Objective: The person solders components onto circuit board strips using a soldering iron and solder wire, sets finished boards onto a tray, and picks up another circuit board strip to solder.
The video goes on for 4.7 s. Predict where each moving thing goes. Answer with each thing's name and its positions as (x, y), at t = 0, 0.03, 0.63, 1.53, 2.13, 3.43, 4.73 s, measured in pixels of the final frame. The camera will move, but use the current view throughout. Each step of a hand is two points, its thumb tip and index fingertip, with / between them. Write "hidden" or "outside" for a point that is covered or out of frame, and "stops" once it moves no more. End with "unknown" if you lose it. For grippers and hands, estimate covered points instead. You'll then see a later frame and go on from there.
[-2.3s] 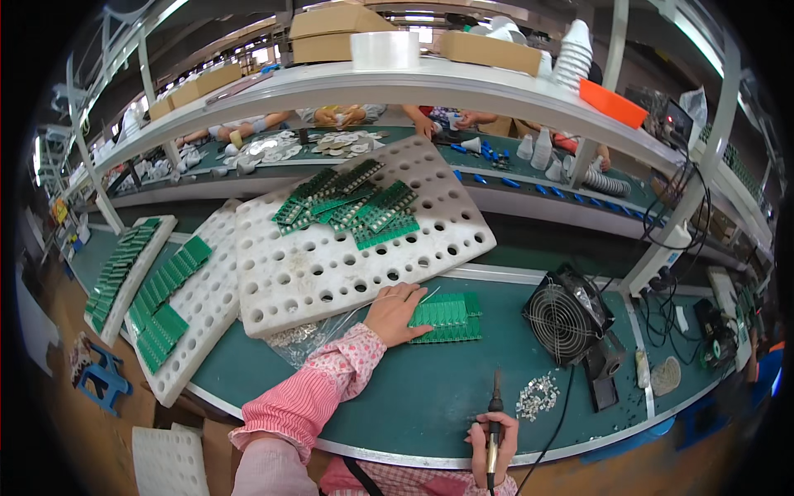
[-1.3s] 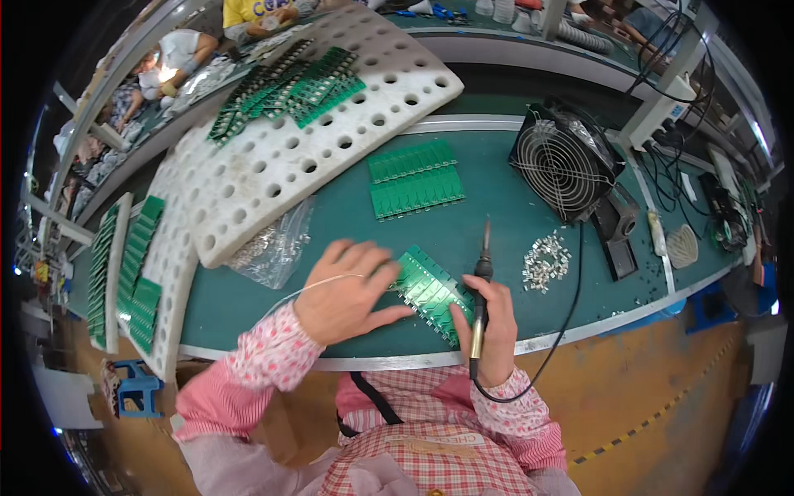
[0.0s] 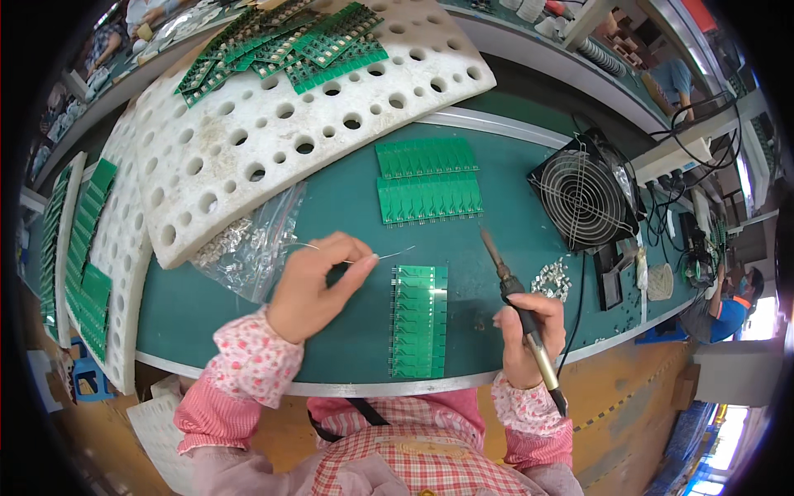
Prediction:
soldering iron: (521, 312) (521, 311) (512, 310) (490, 310) (487, 318) (502, 318) (487, 333)
left hand: (369, 271)/(361, 270) (373, 269)/(367, 267) (387, 267)/(377, 275) (386, 283)/(365, 290) (389, 283)/(370, 291) (378, 291)/(367, 297) (386, 303)/(373, 309)
right hand: (495, 312)/(511, 292) (497, 309)/(512, 292) (511, 298)/(511, 296) (485, 299)/(489, 303) (477, 308)/(485, 308) (502, 308)/(503, 306) (480, 325)/(482, 324)

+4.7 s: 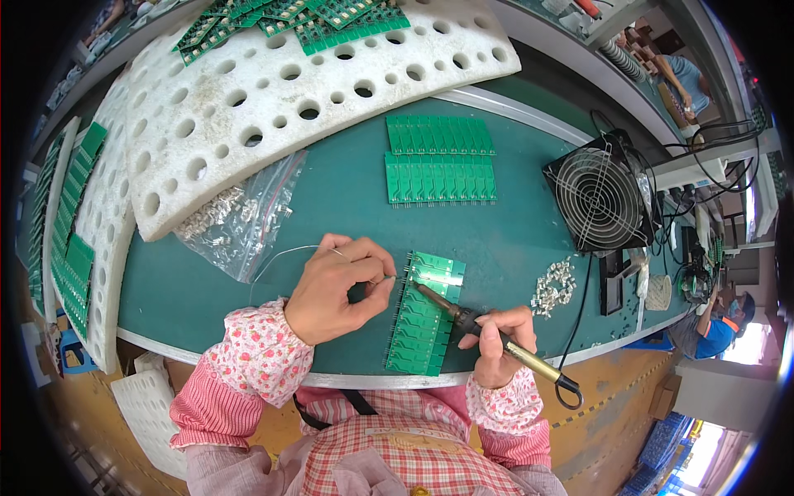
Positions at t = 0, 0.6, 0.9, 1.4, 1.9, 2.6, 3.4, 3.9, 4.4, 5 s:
soldering iron: (489, 331) (487, 329) (487, 331) (497, 339) (493, 339) (485, 342) (485, 341) (485, 339) (496, 341) (488, 351)
solder wire: (318, 247) (319, 250) (318, 251) (308, 317) (314, 290) (316, 292) (315, 292) (316, 293) (309, 299) (315, 301)
left hand: (384, 291)/(369, 297) (389, 291)/(373, 296) (390, 289)/(377, 294) (380, 316)/(366, 328) (385, 308)/(372, 315) (388, 306)/(379, 311) (389, 305)/(380, 308) (389, 302)/(382, 305) (377, 310)/(368, 313) (385, 316)/(382, 310)

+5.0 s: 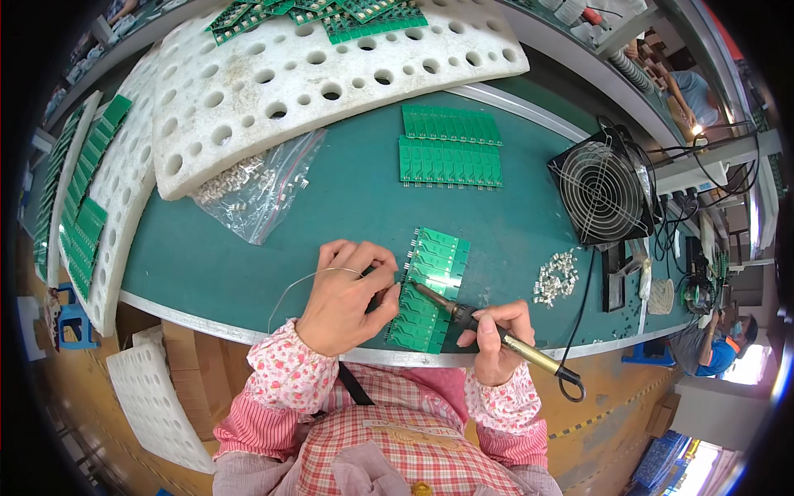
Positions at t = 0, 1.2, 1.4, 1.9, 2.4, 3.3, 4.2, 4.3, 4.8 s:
soldering iron: (490, 331) (488, 329) (488, 329) (486, 328) (515, 331) (519, 319) (501, 285) (500, 286) (495, 294)
solder wire: (323, 270) (323, 271) (325, 271) (324, 272) (329, 299) (311, 271) (335, 214) stops
left hand: (390, 291)/(388, 284) (393, 287)/(387, 286) (393, 287)/(388, 284) (394, 287)/(390, 283) (397, 333)/(374, 313) (376, 271)/(368, 280) (396, 244)/(380, 247) stops
right hand: (481, 315)/(483, 316) (484, 317)/(486, 315) (477, 316)/(481, 314) (478, 314)/(481, 314) (510, 327)/(516, 314) (514, 309)/(519, 299) (497, 269)/(496, 273) (495, 270)/(495, 273) (485, 280)/(491, 278)

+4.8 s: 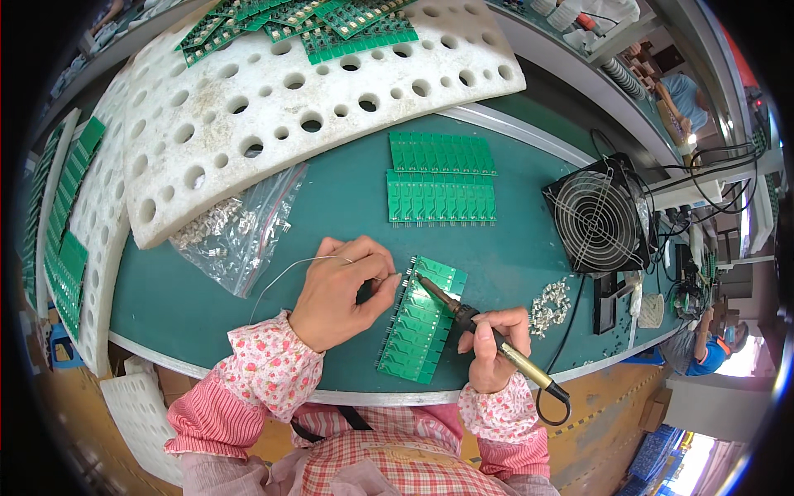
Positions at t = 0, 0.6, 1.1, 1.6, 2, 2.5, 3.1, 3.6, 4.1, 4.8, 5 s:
soldering iron: (488, 335) (486, 336) (488, 336) (491, 325) (489, 331) (495, 350) (488, 362) stops
solder wire: (320, 257) (321, 258) (321, 257) (323, 257) (323, 259) (307, 296) (306, 312) stops
left hand: (388, 283)/(373, 289) (390, 282)/(377, 287) (391, 280)/(377, 285) (395, 278)/(381, 283) (395, 279)/(383, 281) (371, 308)/(361, 313) (374, 327)/(362, 334) (377, 327)/(363, 334) (378, 325)/(366, 332) (383, 323)/(376, 321) (381, 322)/(372, 328)
right hand: (478, 322)/(484, 318) (472, 325)/(479, 321) (477, 324)/(483, 318) (483, 314)/(485, 311) (476, 321)/(481, 316) (490, 337)/(487, 334) (479, 352)/(479, 348) (468, 354)/(470, 351) (465, 353)/(469, 354) (466, 350)/(469, 347) (465, 349)/(468, 347)

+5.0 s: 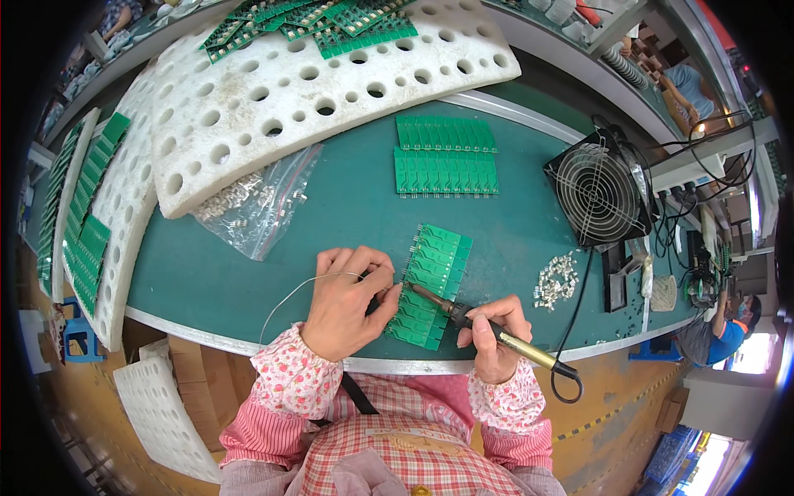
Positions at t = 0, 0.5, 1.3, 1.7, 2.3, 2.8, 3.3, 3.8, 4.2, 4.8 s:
soldering iron: (489, 329) (497, 339) (483, 344) (481, 346) (483, 342) (481, 343) (495, 350) (460, 350) (504, 356) (480, 350)
solder wire: (321, 275) (317, 287) (324, 287) (324, 288) (325, 287) (327, 284) (319, 300) (338, 348) (301, 306) (300, 301)
left hand: (391, 290)/(381, 295) (377, 300)/(367, 304) (385, 303)/(376, 305) (385, 303)/(378, 303) (387, 300)/(380, 301) (389, 299)/(385, 291) (380, 302)/(375, 298) (395, 360)/(386, 360) (355, 311)/(341, 323) (365, 323)/(344, 334)
right hand: (472, 315)/(475, 314) (491, 327)/(490, 324) (467, 331)/(472, 331) (464, 335)/(469, 334) (468, 331)/(471, 328) (466, 331)/(470, 327) (484, 339)/(486, 335) (440, 361)/(442, 351) (482, 351)/(489, 338) (471, 340)/(475, 336)

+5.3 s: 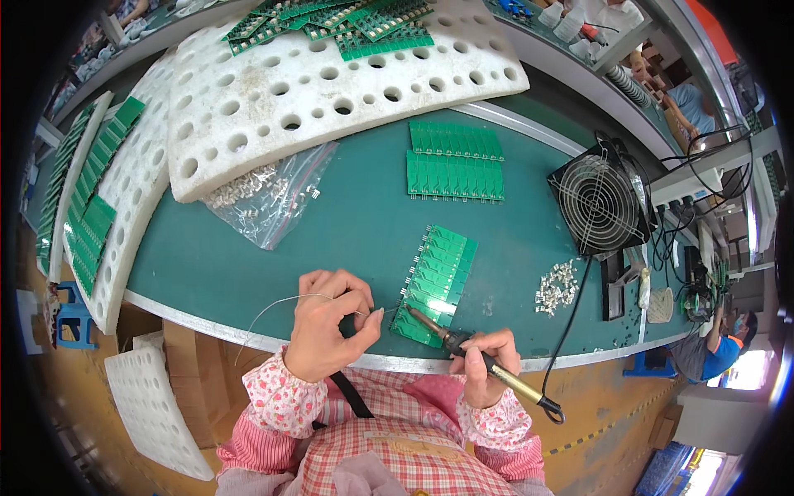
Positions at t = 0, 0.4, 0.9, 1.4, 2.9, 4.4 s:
left hand: (373, 318)/(352, 328) (376, 315)/(355, 324) (380, 314)/(359, 324) (380, 312)/(362, 320) (377, 324)/(361, 333) (384, 319)/(370, 324)

